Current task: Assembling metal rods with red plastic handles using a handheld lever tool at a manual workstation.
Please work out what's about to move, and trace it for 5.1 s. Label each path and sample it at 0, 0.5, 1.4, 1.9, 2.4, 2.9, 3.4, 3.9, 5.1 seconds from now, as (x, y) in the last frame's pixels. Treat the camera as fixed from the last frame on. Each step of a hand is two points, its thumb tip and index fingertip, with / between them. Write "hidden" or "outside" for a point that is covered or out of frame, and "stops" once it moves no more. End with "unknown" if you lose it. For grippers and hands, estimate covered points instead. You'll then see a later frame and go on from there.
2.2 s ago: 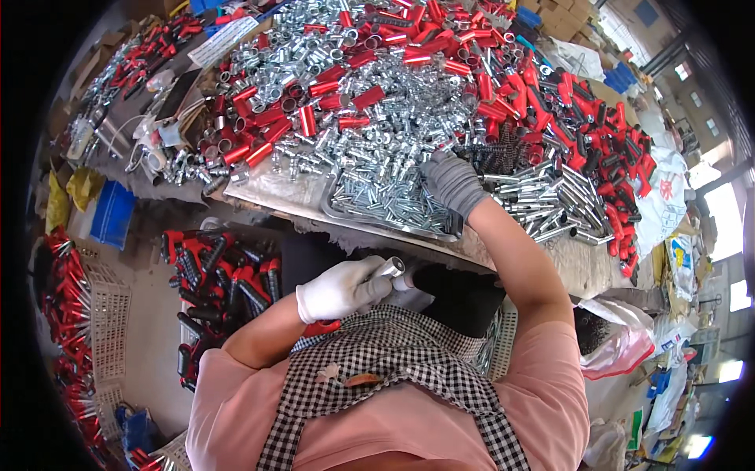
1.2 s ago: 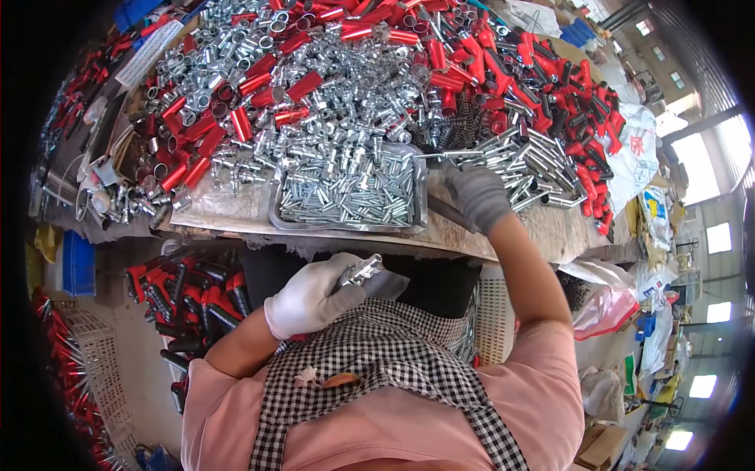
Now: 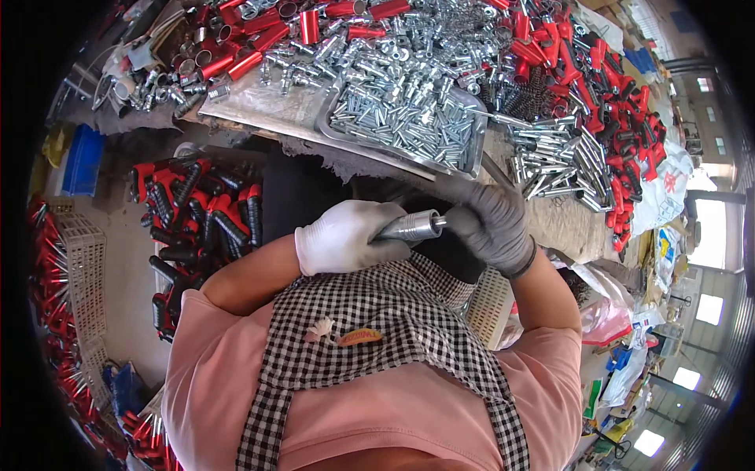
red-handled tool with steel barrel: (389, 230) (390, 231) (375, 237) (389, 215) (374, 223) (413, 244) (412, 243) hidden (432, 265)
small steel nozzle tip: (438, 221) (439, 222) (407, 233) (405, 210) (255, 196) hidden hidden hidden (379, 203)
left hand: (402, 255)/(398, 230) (405, 259)/(399, 232) (386, 259)/(395, 231) (388, 224)/(394, 201) (373, 206)/(388, 218) (412, 219)/(419, 224) (405, 217)/(413, 218) (396, 221)/(395, 222) (406, 194)/(394, 215)
right hand: (436, 230)/(439, 169) (434, 248)/(432, 198) (384, 284)/(368, 233) (350, 222)/(360, 202) (473, 243)/(419, 231) (413, 238)/(408, 238) (402, 228)/(401, 223) (394, 182)/(397, 169) (461, 283)/(425, 269)

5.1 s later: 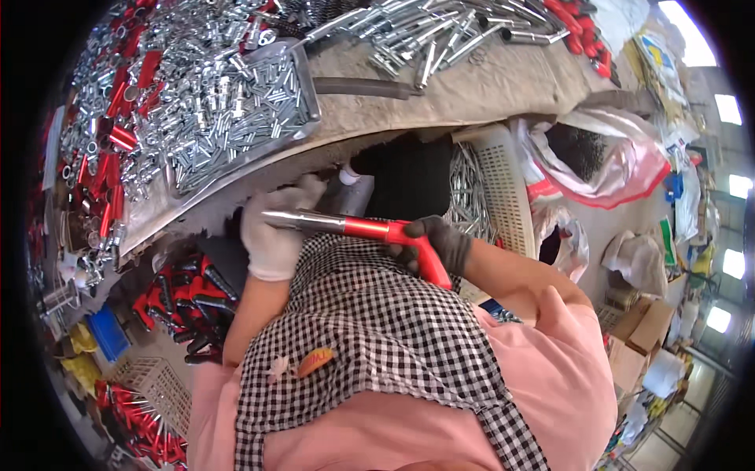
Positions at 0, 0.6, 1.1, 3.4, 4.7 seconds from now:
red-handled tool with steel barrel: (366, 230) (288, 203) (217, 409) hidden hidden
small steel nozzle tip: (269, 217) (161, 188) hidden hidden hidden
left hand: (278, 193)/(292, 213) (310, 219)/(303, 195) (216, 396)/(212, 395) (181, 235)/(178, 218) (235, 178)/(232, 164)
right hand: (414, 226)/(376, 229) (363, 205)/(323, 216) (282, 242)/(278, 240) (485, 161)/(477, 163) (316, 105)/(331, 151)

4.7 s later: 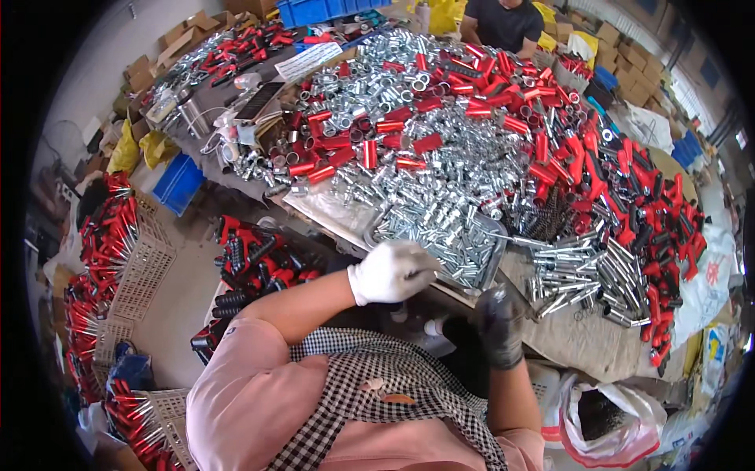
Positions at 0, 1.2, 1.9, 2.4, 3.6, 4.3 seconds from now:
slim steel rod tube: hidden (524, 277) (503, 281) (498, 284) (502, 269) (523, 262)
short steel sleeve: hidden hidden hidden hidden (550, 114) (430, 226)
left hand: (430, 275)/(437, 267) (460, 285)/(473, 278) (548, 123)/(552, 123) (548, 129)/(544, 121) (543, 107)/(532, 105) (438, 235)/(432, 223)
right hand: (505, 290)/(485, 315) (508, 286)/(512, 279) (495, 292)/(504, 274) (496, 295)/(497, 277) (493, 289)/(502, 271) (496, 282)/(513, 268)

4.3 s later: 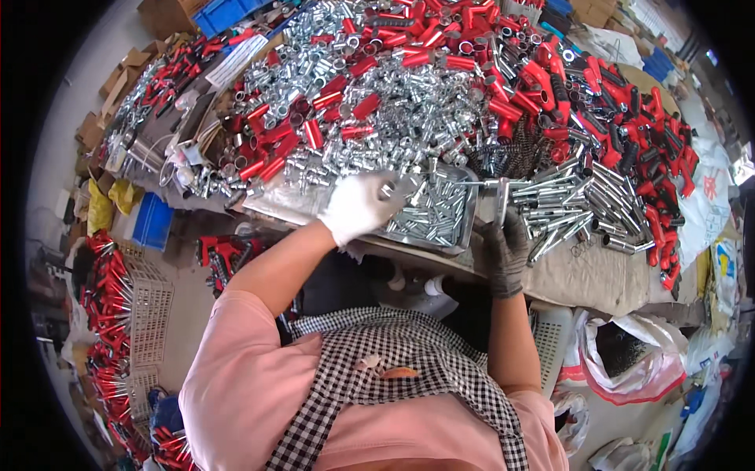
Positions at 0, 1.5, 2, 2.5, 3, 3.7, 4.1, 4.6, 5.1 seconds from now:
slim steel rod tube: (501, 205) (448, 258) (455, 269) (447, 294) (501, 267) (513, 272) (484, 281) (431, 314) hidden
short steel sleeve: (388, 191) (427, 212) stops
steel outer barrel tube: hidden hidden hidden hidden hidden (556, 141) (438, 223) (388, 295) (415, 290)
left hand: (401, 198)/(393, 186) (377, 152)/(351, 135) (348, 208)/(366, 195) (430, 304)/(444, 281) (524, 236)/(536, 208) (561, 121)/(567, 109) (411, 203)/(421, 200) (358, 289)/(377, 285) (407, 268)/(413, 269)
right hand: (477, 231)/(492, 213) (465, 285)/(448, 265) (459, 295)/(463, 272) (432, 311)/(449, 254) (500, 290)/(502, 275) (512, 294)/(515, 282) (481, 299)/(490, 283) (412, 327)/(423, 296) (411, 313)/(415, 288)

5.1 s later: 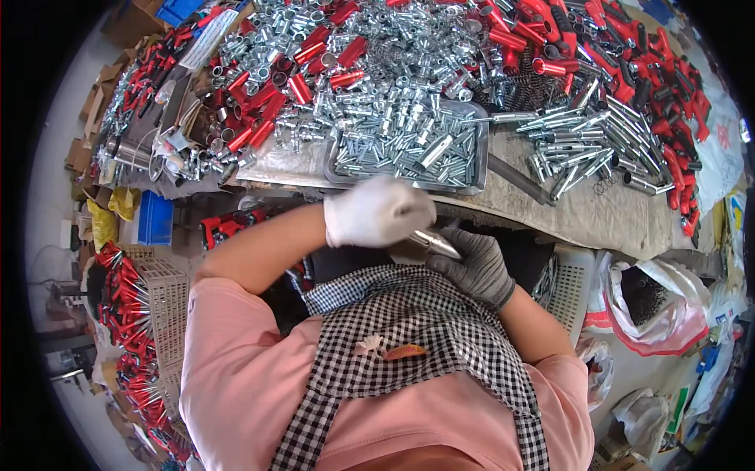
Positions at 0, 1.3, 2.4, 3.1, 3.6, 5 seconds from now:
steel outer barrel tube: (432, 240) (432, 266) (423, 260) (415, 282) (413, 249) (415, 242)
left hand: (421, 217)/(427, 217) (418, 233)/(418, 239) (406, 267)/(423, 244) (389, 298)/(382, 284) (362, 202)/(372, 196) (393, 217)/(404, 156)
right hand: (429, 267)/(432, 239) (424, 287)/(436, 245) (441, 286)/(433, 245) (439, 314)/(434, 265) (440, 290)/(437, 248) (428, 265)/(405, 245)

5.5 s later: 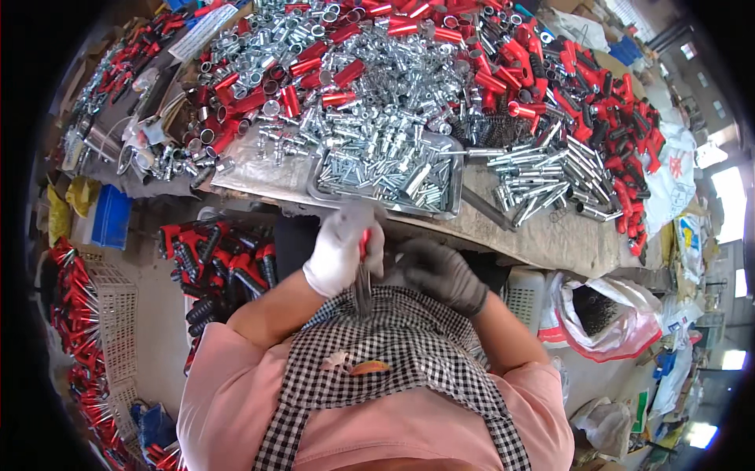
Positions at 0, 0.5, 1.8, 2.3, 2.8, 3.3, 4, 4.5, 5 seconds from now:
steel outer barrel tube: (363, 288) (365, 303) hidden hidden hidden (327, 307) (316, 232) (327, 232) (335, 281)
red metal sleeve: (363, 244) (384, 252) (400, 199) (395, 212) (388, 229) (388, 306) (390, 258) (395, 262) (388, 297)
black coil spring: hidden hidden (417, 190) (413, 204) (427, 230) hidden hidden hidden hidden
red and black pistol-grip handle: hidden hidden hidden (581, 100) (500, 234) (457, 286) (449, 286) (449, 300) (431, 312)
left hand: (366, 208)/(384, 222) (390, 268)/(395, 266) (413, 220)/(400, 209) (408, 228)/(394, 214) (372, 231)/(369, 219) (366, 334)/(359, 325) (362, 255)/(356, 247) (371, 255)/(358, 246) (371, 290)/(363, 287)
right hand: (403, 277)/(399, 252) (459, 131)/(470, 135) (551, 125)/(552, 100) (573, 113)/(582, 104) (512, 245)/(490, 201) (445, 309)/(424, 303) (431, 299)/(415, 270) (439, 298)/(422, 284) (420, 318)/(414, 307)

